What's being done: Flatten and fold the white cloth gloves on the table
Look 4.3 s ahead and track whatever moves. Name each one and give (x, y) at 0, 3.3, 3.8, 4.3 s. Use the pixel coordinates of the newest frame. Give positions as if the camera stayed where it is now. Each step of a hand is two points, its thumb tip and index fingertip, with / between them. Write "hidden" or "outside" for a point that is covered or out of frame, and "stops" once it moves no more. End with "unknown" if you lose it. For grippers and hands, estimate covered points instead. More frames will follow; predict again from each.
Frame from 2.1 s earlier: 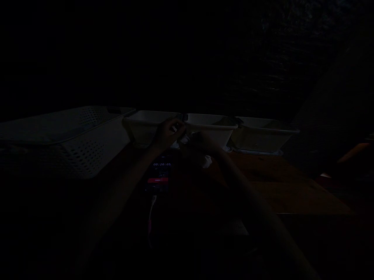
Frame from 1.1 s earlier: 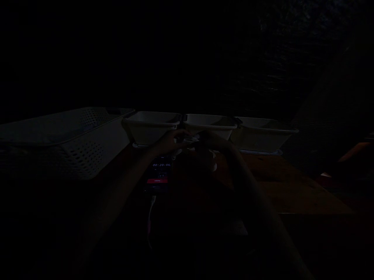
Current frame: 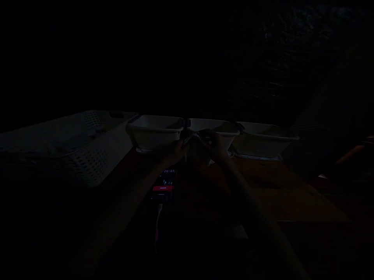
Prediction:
left hand: (190, 144)/(192, 143) (183, 144)/(186, 130) stops

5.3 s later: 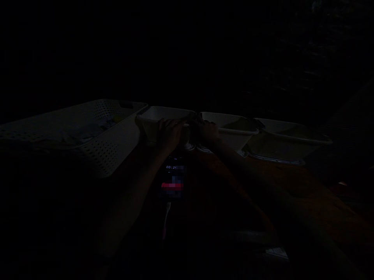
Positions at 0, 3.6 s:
left hand: (181, 128)/(187, 121) (94, 112)/(101, 110)
right hand: (193, 127)/(190, 121) (132, 147)/(114, 126)

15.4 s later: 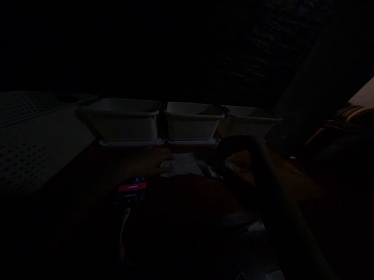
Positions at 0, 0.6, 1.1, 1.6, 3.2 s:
right hand: (220, 134)/(220, 141) (222, 144)/(221, 149) unknown

